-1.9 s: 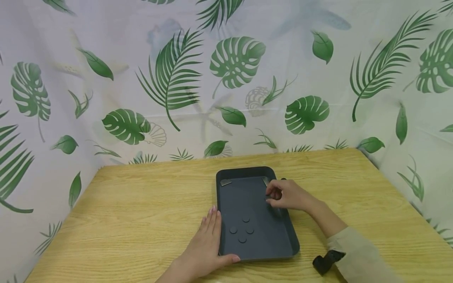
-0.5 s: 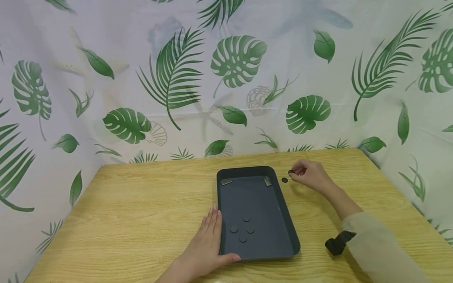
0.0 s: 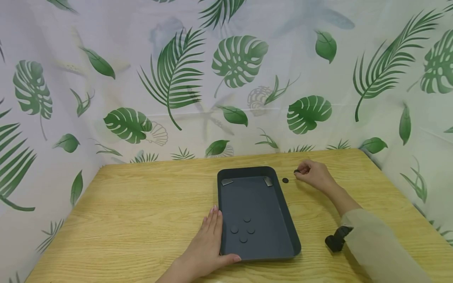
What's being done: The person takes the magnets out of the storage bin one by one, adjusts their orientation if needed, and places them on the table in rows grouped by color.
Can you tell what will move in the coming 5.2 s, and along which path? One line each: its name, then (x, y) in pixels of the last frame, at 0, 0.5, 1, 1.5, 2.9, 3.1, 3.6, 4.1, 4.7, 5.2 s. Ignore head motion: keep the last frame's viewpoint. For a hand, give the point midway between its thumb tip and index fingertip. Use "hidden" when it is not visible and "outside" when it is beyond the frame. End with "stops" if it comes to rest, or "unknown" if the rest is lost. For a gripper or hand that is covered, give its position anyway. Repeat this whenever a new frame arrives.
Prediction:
right hand: (298, 171) (298, 174) (296, 175) (296, 176) (296, 174) (292, 176) (283, 183) (275, 190) (265, 197) (259, 204)

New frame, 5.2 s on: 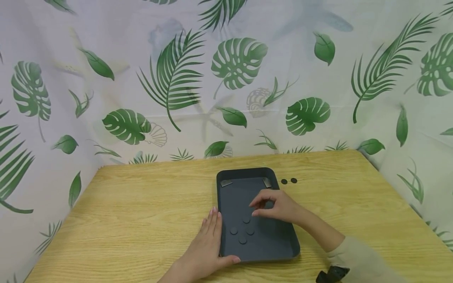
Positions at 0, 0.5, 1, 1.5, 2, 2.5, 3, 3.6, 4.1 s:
black round magnet: (251, 231) (251, 231) (251, 231) (251, 231) (251, 231) (249, 233) (249, 231) (249, 228) (250, 220)
right hand: (258, 205) (253, 212) (254, 218) (253, 222) (254, 224) (253, 226) (254, 223) (255, 220) (256, 213)

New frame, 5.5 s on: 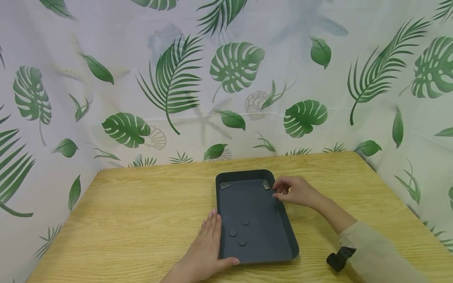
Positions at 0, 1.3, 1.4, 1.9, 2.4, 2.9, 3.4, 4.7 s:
black round magnet: (274, 192) (294, 172) (295, 173) (301, 175) (302, 179) (302, 179) (301, 181) hidden
right hand: (277, 189) (297, 172) (298, 172) (302, 174) (303, 177) (302, 178) (302, 177) (294, 186)

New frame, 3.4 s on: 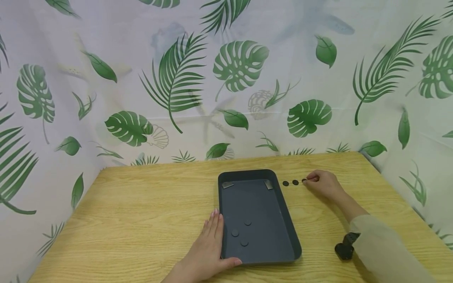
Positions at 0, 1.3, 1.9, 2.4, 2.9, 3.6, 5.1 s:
right hand: (305, 177) (297, 186) (287, 192) (275, 200) (263, 210) (251, 221) (248, 234)

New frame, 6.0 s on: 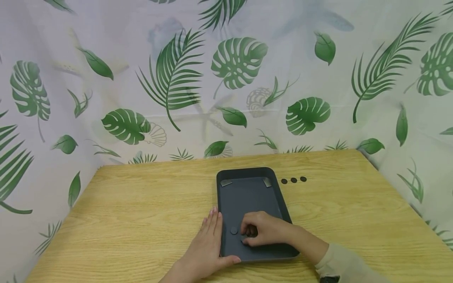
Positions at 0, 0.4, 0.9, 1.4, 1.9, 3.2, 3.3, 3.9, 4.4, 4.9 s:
black round magnet: (243, 240) (243, 234) (249, 228) (259, 219) (273, 204) (289, 189) stops
right hand: (249, 230) (249, 225) (254, 222) (263, 214) (276, 200) (290, 187) stops

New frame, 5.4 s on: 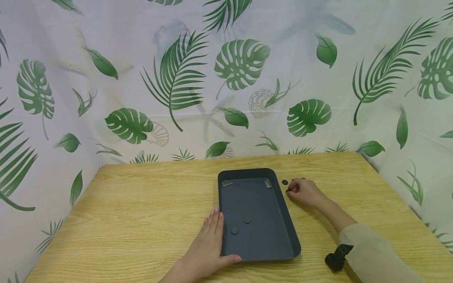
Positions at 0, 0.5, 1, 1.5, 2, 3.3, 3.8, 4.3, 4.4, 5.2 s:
right hand: (290, 188) (291, 188) (291, 186) (289, 185) (281, 189) (256, 205) (248, 210) (244, 213) (243, 214) (239, 223)

